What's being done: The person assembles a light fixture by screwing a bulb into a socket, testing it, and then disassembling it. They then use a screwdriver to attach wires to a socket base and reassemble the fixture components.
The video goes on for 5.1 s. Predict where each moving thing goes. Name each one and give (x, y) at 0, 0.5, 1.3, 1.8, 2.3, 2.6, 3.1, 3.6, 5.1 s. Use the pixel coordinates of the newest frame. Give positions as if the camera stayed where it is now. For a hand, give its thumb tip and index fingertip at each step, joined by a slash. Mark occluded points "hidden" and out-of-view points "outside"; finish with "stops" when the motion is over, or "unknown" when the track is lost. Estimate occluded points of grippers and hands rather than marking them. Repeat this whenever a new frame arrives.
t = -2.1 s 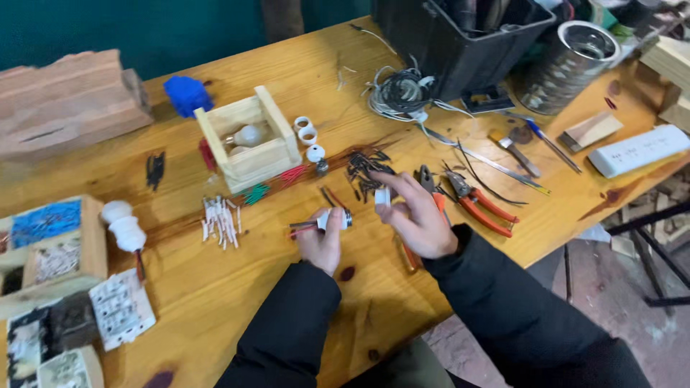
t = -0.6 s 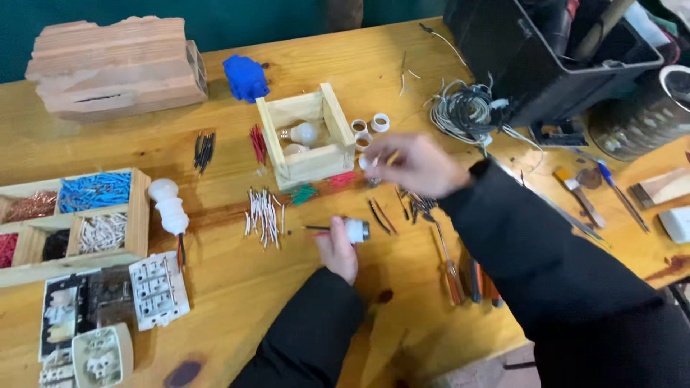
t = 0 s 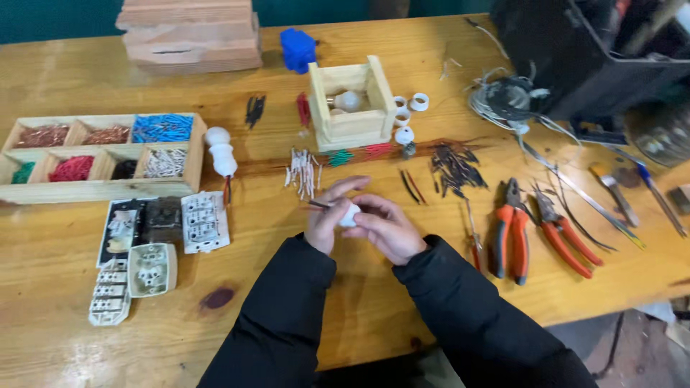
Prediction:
white plastic socket ring: (351, 216) (354, 223) (365, 205) (373, 197) (363, 213) (359, 221) (369, 203) (368, 203) (376, 195)
white domed socket cap: (340, 211) (346, 221) (354, 199) (362, 190) (352, 208) (351, 218) (357, 199) (359, 196) (360, 191)
short red wire: hidden (312, 211) (335, 183) (347, 173) (326, 196) (321, 200) (336, 190) (336, 188) (338, 180)
left hand: (349, 201)/(365, 180) (361, 201)/(382, 196) (352, 195)/(372, 181) (364, 191)/(371, 178) (358, 194)/(376, 173) (362, 197)/(381, 187) (356, 197)/(370, 176) (365, 189)/(364, 198) (365, 196)/(361, 181)
right hand: (350, 214)/(346, 202) (353, 226)/(347, 217) (363, 207)/(358, 199) (362, 205)/(375, 185) (360, 214)/(353, 209) (355, 225)/(354, 211) (362, 212)/(367, 198) (368, 206)/(370, 193) (373, 204)/(378, 183)

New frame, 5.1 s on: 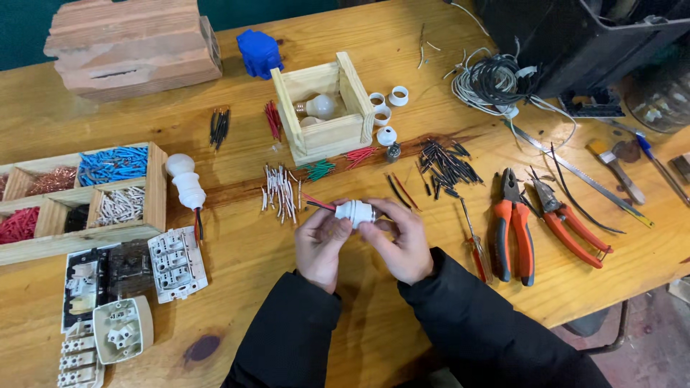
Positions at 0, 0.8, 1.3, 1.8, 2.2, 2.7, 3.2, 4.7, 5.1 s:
white plastic socket ring: (363, 213) (363, 216) (363, 214) (361, 214) (361, 214) (391, 207) (470, 147) (408, 110) (408, 110)
white domed socket cap: (345, 211) (345, 212) (345, 211) (344, 210) (339, 209) (333, 205) (405, 200) (394, 200) (361, 213)
metal threaded socket core: (372, 214) (370, 218) (371, 215) (368, 217) (351, 211) (352, 207) (423, 204) (411, 211) (375, 231)
short red wire: (319, 202) (318, 201) (319, 200) (317, 200) (313, 201) (306, 199) (382, 195) (376, 185) (350, 198)
left hand: (352, 216)/(345, 198) (347, 218)/(344, 203) (349, 216)/(344, 201) (348, 215)/(343, 200) (340, 212)/(337, 199) (335, 209)/(332, 196) (412, 206)/(400, 191) (397, 206)/(391, 192) (370, 219)/(357, 194)
right hand: (361, 225)/(364, 201) (357, 232)/(364, 197) (363, 228)/(366, 198) (358, 232)/(362, 209) (359, 226)/(361, 203) (387, 212)/(393, 192) (466, 159)/(478, 127) (408, 224)/(412, 197) (369, 243)/(376, 211)

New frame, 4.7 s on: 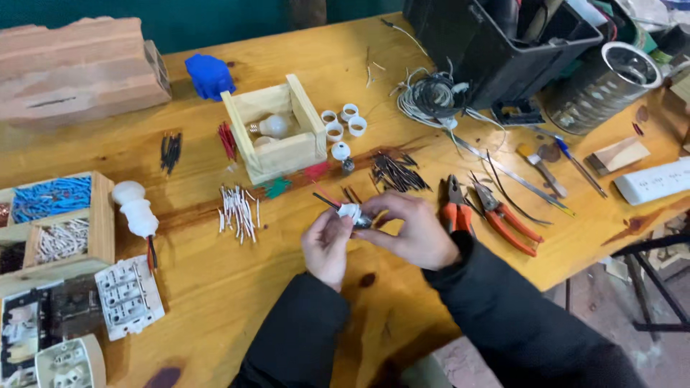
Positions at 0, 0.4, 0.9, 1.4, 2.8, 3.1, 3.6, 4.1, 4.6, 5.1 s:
white domed socket cap: (348, 212) (315, 228) (301, 223) (262, 217) (364, 212) (368, 146) (363, 144) stops
metal threaded socket core: (363, 222) (332, 243) (326, 254) (327, 254) (325, 255) (329, 255) (332, 254) (336, 259) (336, 259) (324, 260)
short red wire: (330, 199) (304, 214) (315, 240) (306, 234) (303, 238) (302, 233) (303, 233) (304, 234) (307, 235) (308, 239)
left hand: (351, 217)/(345, 205) (325, 233)/(311, 210) (300, 232)/(292, 207) (273, 226)/(249, 204) (349, 249)/(331, 224) (340, 244)/(334, 232) (340, 243)/(336, 237) (341, 242)/(339, 241) (336, 240)/(334, 240) (302, 229)/(297, 243)
right hand: (359, 235)/(361, 209) (326, 256)/(331, 224) (322, 268)/(320, 241) (323, 264)/(320, 242) (363, 220)/(367, 202) (367, 149)/(373, 137) (370, 156)/(380, 144) (376, 187)/(373, 173) (382, 192)/(378, 178) (318, 269)/(318, 248)

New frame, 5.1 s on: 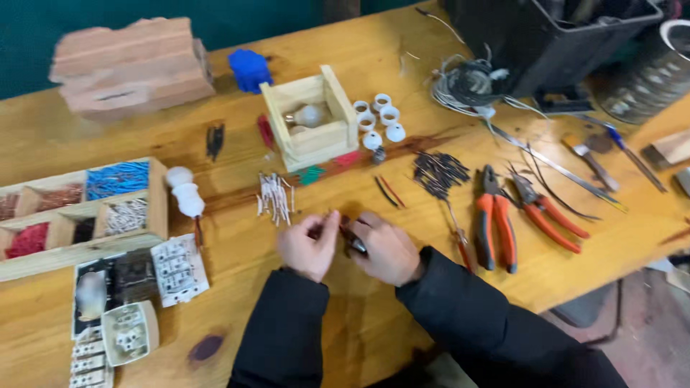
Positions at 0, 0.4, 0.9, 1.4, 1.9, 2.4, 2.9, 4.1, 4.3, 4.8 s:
metal threaded socket core: (356, 245) (370, 223) (360, 223) (382, 229) (375, 224) (309, 210) (303, 215) (313, 219) stops
short red wire: (341, 224) (346, 201) (356, 196) (384, 206) (372, 212) (341, 210) (308, 207) (325, 207) (325, 207) (317, 206)
orange-handled screwdriver: (457, 233) (457, 233) (457, 233) (461, 237) (465, 235) (372, 217) (349, 237) (358, 236) stops
left hand: (336, 213)/(330, 227) (375, 233)/(369, 223) (374, 231)/(365, 207) (386, 241)/(380, 213) (377, 236)/(370, 213) (314, 219)/(298, 194) (307, 221)/(301, 202) (316, 225)/(310, 204) (319, 227)/(312, 204) (313, 225)/(306, 205)
right hand: (350, 254)/(350, 233) (355, 229)/(357, 204) (371, 231)/(368, 212) (459, 250)/(470, 238) (463, 248)/(474, 238) (371, 231)/(364, 219) (353, 241)/(342, 242) (354, 243)/(346, 231) (354, 243)/(348, 228) (356, 236)/(351, 224)

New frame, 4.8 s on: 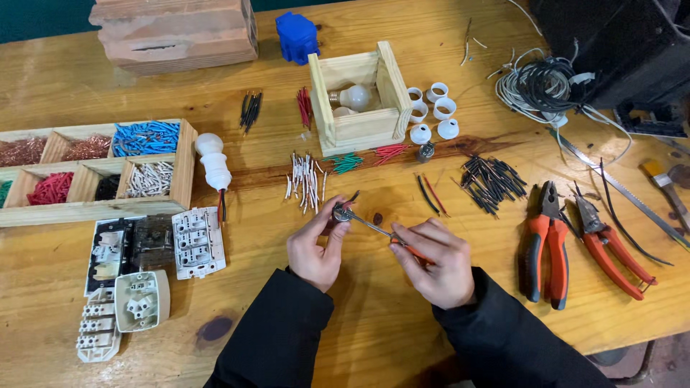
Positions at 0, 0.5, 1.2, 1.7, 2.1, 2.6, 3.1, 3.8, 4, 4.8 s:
metal threaded socket core: (342, 212) (345, 214) (343, 213) (342, 213) (344, 213) (343, 213) (351, 212) (381, 235) (381, 235) (374, 232)
short red wire: (351, 202) (359, 208) (353, 197) (353, 196) (355, 200) (354, 198) (356, 187) (390, 208) (393, 207) (419, 201)
orange-handled screwdriver: (392, 237) (393, 237) (393, 234) (392, 231) (392, 232) (391, 234) (445, 236) (476, 243) stops
left hand: (345, 222)/(339, 199) (347, 223)/(342, 197) (346, 221)/(340, 199) (346, 221)/(340, 201) (346, 220)/(341, 198) (349, 222)/(341, 200) (358, 222)/(344, 202) (390, 245)/(375, 224) (392, 247)/(374, 223) (384, 244)/(368, 223)
right hand: (392, 243)/(388, 228) (406, 230)/(395, 250) (388, 240)/(388, 224) (393, 237)/(390, 227) (407, 228)/(393, 225) (396, 239)/(392, 229) (439, 237)/(438, 226) (472, 256)/(479, 238) (438, 239)/(450, 222) (403, 220)/(400, 221)

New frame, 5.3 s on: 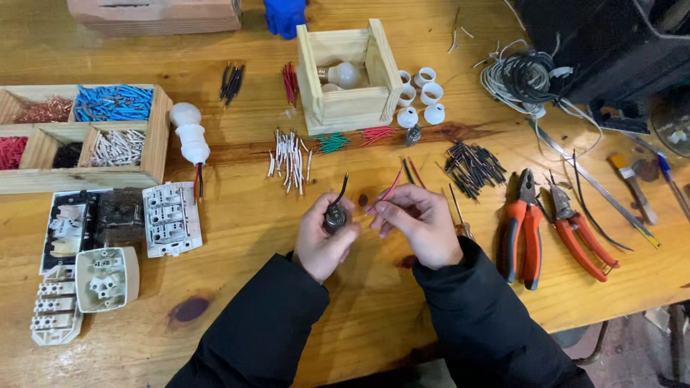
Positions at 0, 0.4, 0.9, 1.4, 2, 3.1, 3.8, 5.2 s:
metal threaded socket core: (334, 217) (329, 226) (329, 226) (337, 217) (344, 217) (343, 216) (353, 214) (357, 216)
short red wire: (391, 188) (382, 197) (383, 196) (407, 171) (388, 180) (381, 180) (381, 180) hidden
orange-handled screwdriver: (461, 221) (461, 221) (461, 221) (461, 221) (461, 221) (461, 221) (461, 221) (428, 219)
left hand: (360, 229)/(355, 210) (361, 217)/(359, 212) (362, 217)/(359, 211) (357, 228)/(347, 195) (362, 223)/(357, 200) (368, 226)/(354, 197) (371, 222)/(357, 195) (371, 225)/(369, 200)
right hand: (378, 207)/(376, 202) (373, 207)/(372, 205) (374, 206)/(372, 202) (401, 192)/(406, 183) (386, 194)/(391, 187) (351, 225)/(358, 205) (365, 219)/(363, 207) (422, 225)/(424, 211)

